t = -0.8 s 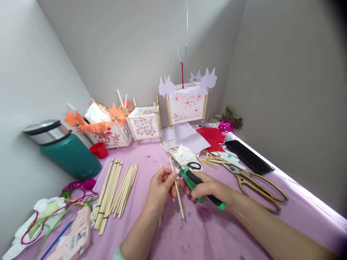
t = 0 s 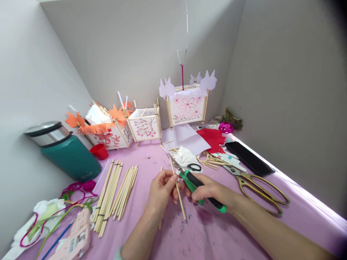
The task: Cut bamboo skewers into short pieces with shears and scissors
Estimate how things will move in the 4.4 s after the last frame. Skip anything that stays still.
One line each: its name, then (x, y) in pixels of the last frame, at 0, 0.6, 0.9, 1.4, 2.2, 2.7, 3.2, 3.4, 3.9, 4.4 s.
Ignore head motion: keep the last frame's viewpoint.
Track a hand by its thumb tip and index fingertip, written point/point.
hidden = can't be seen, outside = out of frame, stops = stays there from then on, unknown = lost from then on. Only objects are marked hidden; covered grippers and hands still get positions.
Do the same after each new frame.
bamboo skewer: (178, 190) (178, 190) (176, 190) (171, 189) (169, 192) (164, 191) stops
left hand: (180, 173)/(176, 178) (181, 174)/(176, 179) (179, 173)/(175, 179) (174, 172)/(175, 170) (174, 175)/(174, 170) (171, 174)/(172, 169) (171, 173)/(172, 173) (172, 173)/(173, 175) (172, 174)/(173, 174) (172, 174)/(172, 171)
right hand: (194, 199)/(187, 188) (195, 202)/(189, 190) (192, 200)/(183, 187) (194, 191)/(186, 177) (194, 192)/(189, 181) (193, 190)/(189, 183) (193, 189)/(187, 173) (193, 190)/(187, 173) stops

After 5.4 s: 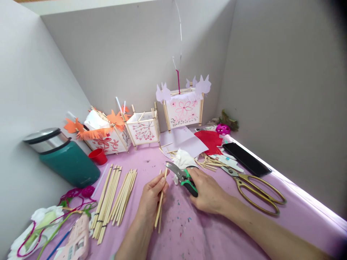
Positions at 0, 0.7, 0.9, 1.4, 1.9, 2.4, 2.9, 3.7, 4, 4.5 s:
green and black pruning shears: (186, 181) (186, 180) (186, 180) (188, 179) (187, 179) (192, 178) (190, 182) (202, 167) stops
bamboo skewer: (161, 196) (162, 196) (162, 196) (161, 193) (162, 187) (162, 180) (163, 181) (175, 181) (171, 180) (169, 182)
left hand: (168, 178)/(169, 171) (169, 177)/(169, 173) (168, 178)/(169, 173) (167, 177)/(167, 172) (162, 173)/(162, 177) (160, 172)/(158, 178) (160, 172)/(155, 178) (175, 178)/(171, 181) stops
right hand: (192, 193)/(186, 180) (191, 193)/(185, 176) (192, 193)/(188, 183) (191, 191)/(186, 175) (190, 191)/(183, 176) (189, 192)/(183, 181) (189, 197)/(181, 183) (196, 174)/(192, 163) (192, 177)/(191, 168) (194, 178)/(192, 166)

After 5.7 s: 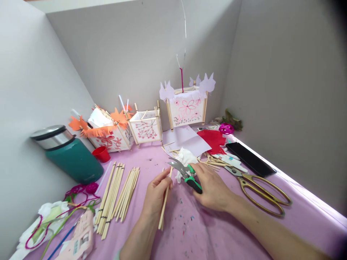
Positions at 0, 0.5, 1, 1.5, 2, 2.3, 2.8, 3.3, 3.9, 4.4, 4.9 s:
right hand: (194, 189)/(187, 171) (194, 193)/(187, 177) (194, 194)/(189, 184) (193, 192)/(188, 178) (193, 195)/(187, 181) (192, 195)/(187, 181) (192, 195)/(188, 183) (192, 193)/(188, 185) (193, 194)/(188, 182) (191, 194)/(187, 180) (194, 193)/(190, 184)

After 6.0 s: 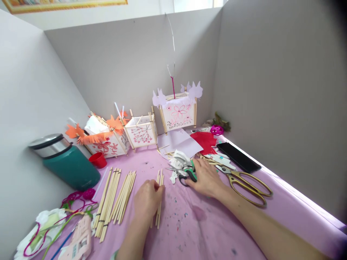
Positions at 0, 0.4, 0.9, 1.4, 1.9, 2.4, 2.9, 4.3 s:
green and black pruning shears: (191, 173) (203, 187) stops
large gold-handled scissors: (234, 176) (234, 176) (239, 184) (272, 187) (192, 159) (190, 168) (196, 160) (187, 178)
bamboo skewer: (159, 194) (160, 193) (157, 184) (157, 183) (167, 183) (162, 177) (175, 197) (149, 166)
left hand: (161, 185)/(160, 191) (158, 187)/(160, 191) (159, 176)/(160, 184) (163, 175)/(163, 178) (169, 177)/(170, 173) (171, 178)/(171, 177) (179, 184)/(187, 192) (157, 170)/(156, 174)
right hand: (187, 179)/(191, 163) (198, 185)/(201, 169) (246, 188)/(241, 183) (264, 185)/(243, 175) (182, 167)/(185, 158) (182, 176)/(181, 171) (192, 171)/(187, 163) (193, 183)/(181, 169)

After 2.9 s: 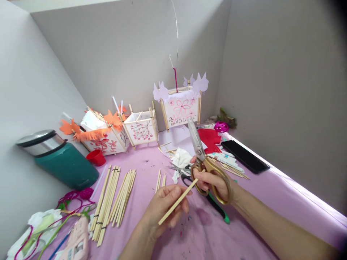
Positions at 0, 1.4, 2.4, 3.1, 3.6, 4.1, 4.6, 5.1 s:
large gold-handled scissors: (203, 160) (190, 179) (193, 176) (192, 176) (196, 172) (198, 169) (198, 171) (208, 158)
bamboo skewer: (179, 201) (149, 166) (168, 167) (168, 166) (173, 168) (176, 167) (174, 168) (179, 167)
left hand: (183, 187)/(191, 195) (158, 171)/(157, 175) (168, 177)/(167, 169) (170, 177)/(169, 182) (179, 182)/(178, 173) (180, 183)/(178, 172) (178, 182)/(177, 172) (179, 185)/(181, 176)
right hand: (197, 173)/(191, 164) (197, 184)/(183, 169) (197, 181)/(188, 165) (196, 182)/(187, 166) (198, 176)/(193, 161) (200, 174)/(195, 159) (200, 174)/(195, 160) (207, 164)/(207, 153)

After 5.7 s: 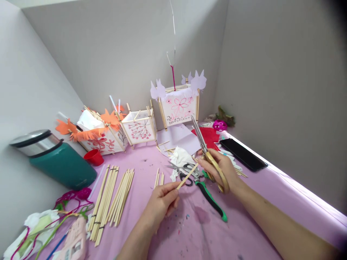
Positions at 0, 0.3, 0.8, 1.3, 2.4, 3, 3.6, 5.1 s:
large gold-handled scissors: (207, 153) (208, 155) (193, 172) (197, 162) (189, 168) (204, 167) (201, 170) (205, 167)
bamboo skewer: (187, 177) (182, 172) (162, 184) (162, 192) (170, 197) (169, 195) (173, 185) (170, 182)
left hand: (182, 188)/(187, 185) (170, 178)/(173, 177) (157, 171)/(161, 177) (165, 173)/(168, 180) (189, 187)/(190, 183) (173, 175)/(182, 179) (177, 177)/(183, 181) (169, 173)/(171, 176)
right hand: (198, 160)/(199, 156) (197, 160)/(200, 160) (188, 182)/(189, 182) (193, 170)/(196, 177) (192, 172)/(189, 172) (198, 160)/(202, 182) (193, 165)/(204, 185) (194, 162)/(205, 181)

